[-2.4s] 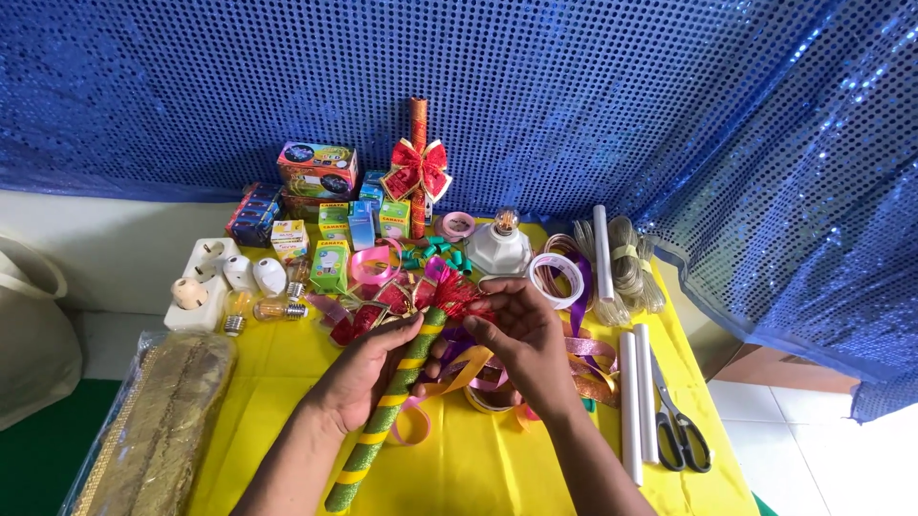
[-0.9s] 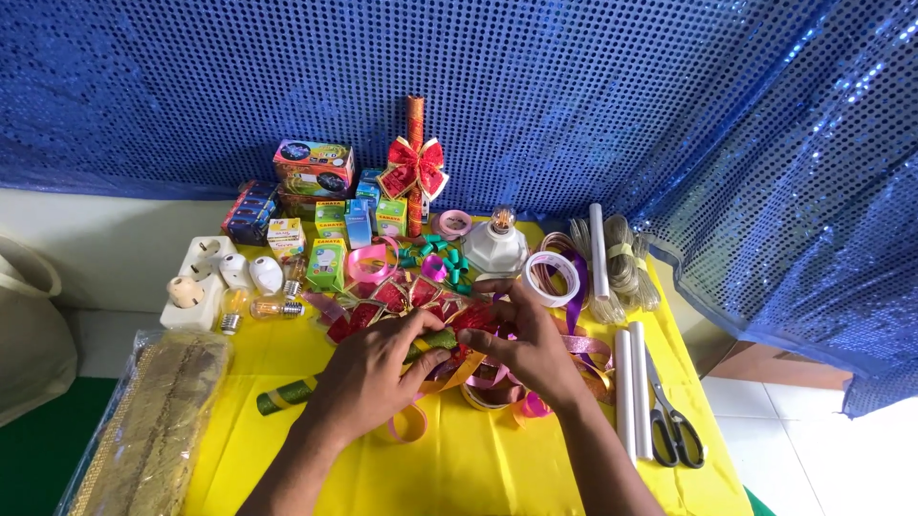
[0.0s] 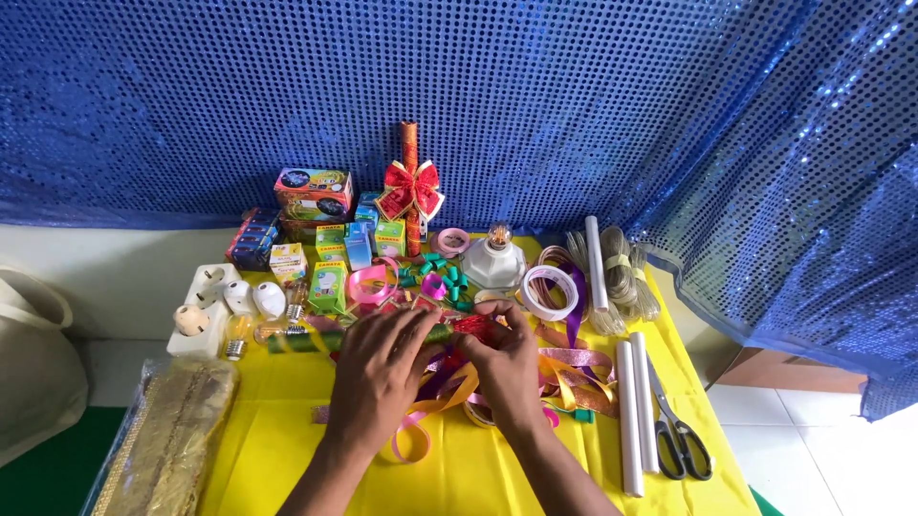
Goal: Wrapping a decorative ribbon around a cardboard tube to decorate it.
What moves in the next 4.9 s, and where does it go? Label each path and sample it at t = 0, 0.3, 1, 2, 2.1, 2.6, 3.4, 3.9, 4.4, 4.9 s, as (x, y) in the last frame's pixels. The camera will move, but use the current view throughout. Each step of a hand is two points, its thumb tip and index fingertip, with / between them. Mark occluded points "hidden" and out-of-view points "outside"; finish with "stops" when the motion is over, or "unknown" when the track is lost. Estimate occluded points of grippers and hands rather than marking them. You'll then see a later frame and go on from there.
green tube with yellow spiral ribbon and red tassel: (359, 340) (393, 312) (323, 290) (323, 301) (322, 300) (322, 297) (317, 302) (315, 311) (325, 353) (324, 337)
left hand: (416, 350)/(432, 309) (464, 359)/(467, 356) (420, 314)/(400, 293) (420, 352)/(405, 302) (419, 349)/(402, 302) (412, 336)/(393, 340) (407, 331)/(391, 319) (415, 337)/(394, 320) (427, 345)/(397, 323) (428, 346)/(401, 331)
right hand: (461, 336)/(475, 316) (487, 318)/(504, 300) (431, 344)/(460, 320) (434, 358)/(435, 348) (435, 359)/(437, 350) (429, 365)/(431, 362) (431, 365)/(427, 362) (421, 361)/(436, 332) (438, 347)/(444, 334) (444, 346)/(451, 330)

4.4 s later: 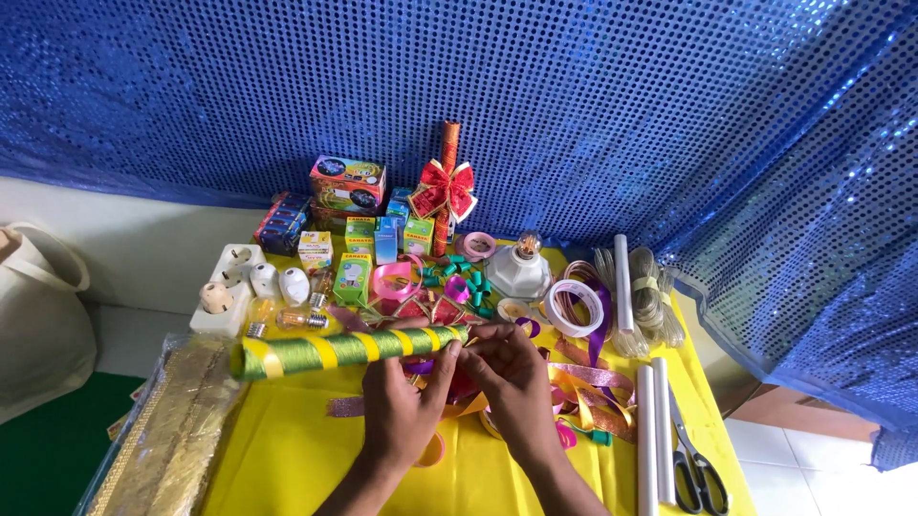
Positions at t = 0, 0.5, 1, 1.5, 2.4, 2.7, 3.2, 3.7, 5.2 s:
green tube with yellow spiral ribbon and red tassel: (353, 348) (351, 332) (347, 298) (361, 296) (363, 299) (361, 303) (361, 303) (357, 305) (353, 307)
left hand: (457, 351)/(429, 325) (457, 352)/(430, 334) (436, 335)/(414, 335) (446, 343)/(429, 339) (452, 346)/(428, 349) (452, 344)/(428, 345) (455, 348)/(431, 346) (455, 349)/(426, 346) (454, 356)/(428, 332)
right hand: (465, 353)/(471, 340) (470, 353)/(477, 337) (472, 364)/(476, 351) (458, 386)/(454, 360) (474, 364)/(474, 350) (471, 364)/(473, 353) (469, 362)/(475, 352) (468, 360)/(476, 354) (464, 362)/(468, 355)

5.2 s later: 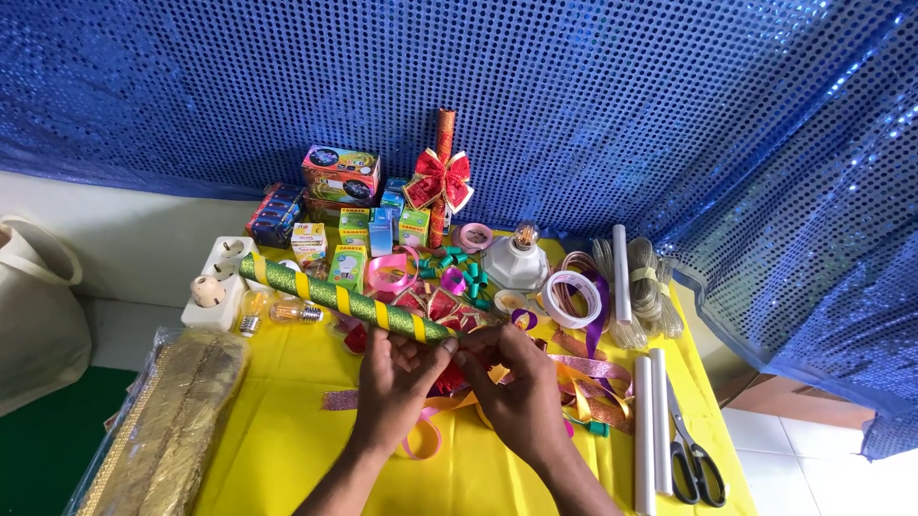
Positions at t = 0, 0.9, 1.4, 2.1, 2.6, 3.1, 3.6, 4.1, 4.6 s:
green tube with yellow spiral ribbon and red tassel: (346, 301) (347, 304) (360, 298) (382, 305) (390, 311) (365, 294) (380, 295) (378, 293) (366, 288)
left hand: (449, 350)/(423, 326) (451, 351)/(426, 332) (446, 350)/(421, 333) (435, 378)/(431, 331) (434, 393)/(434, 344) (433, 378)/(424, 332) (441, 376)/(431, 335) (444, 367)/(433, 334) (446, 360)/(430, 335)
right hand: (459, 356)/(463, 349) (463, 356)/(468, 350) (481, 333)/(469, 337) (461, 393)/(445, 361) (461, 375)/(454, 366) (471, 350)/(470, 345) (476, 350)/(474, 343) (472, 354)/(471, 346) (464, 360)/(462, 348)

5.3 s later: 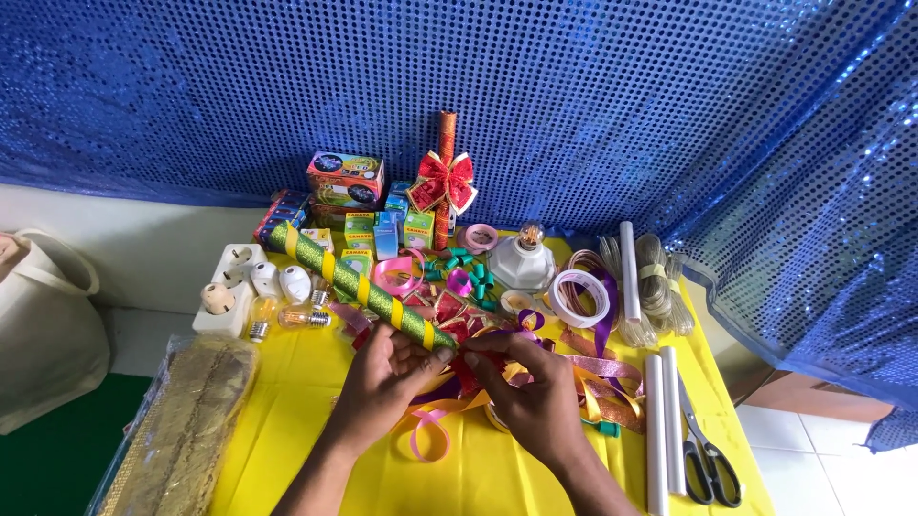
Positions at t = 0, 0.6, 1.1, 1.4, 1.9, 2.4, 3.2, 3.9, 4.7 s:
green tube with yellow spiral ribbon and red tassel: (363, 291) (362, 290) (362, 291) (365, 292) (361, 285) (363, 286) (348, 284) (352, 287) (389, 290)
left hand: (445, 354)/(433, 332) (444, 349)/(423, 350) (445, 351)/(426, 345) (449, 351)/(431, 340) (448, 347)/(428, 343) (449, 348)/(427, 341) (436, 339)/(418, 321) (436, 337)/(418, 315) (454, 352)/(447, 326)
right hand: (473, 358)/(466, 347) (475, 355)/(472, 346) (475, 354)/(472, 344) (477, 353)/(474, 342) (472, 358)/(469, 349) (469, 358)/(464, 349) (439, 383)/(446, 346) (428, 378)/(437, 354) (464, 367)/(479, 347)

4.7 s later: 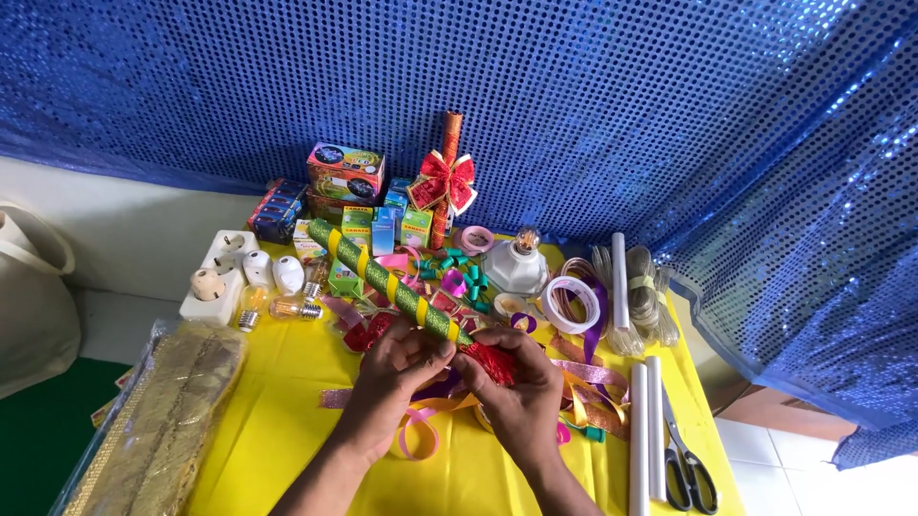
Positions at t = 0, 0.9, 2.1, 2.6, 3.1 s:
green tube with yellow spiral ribbon and red tassel: (389, 285) (374, 299) (358, 279) stops
left hand: (450, 351)/(443, 325) (456, 364)/(454, 314) (436, 366)/(430, 341) stops
right hand: (460, 365)/(475, 347) (460, 366)/(478, 347) (443, 376)/(448, 359) (465, 353)/(458, 358) (463, 360)/(456, 360)

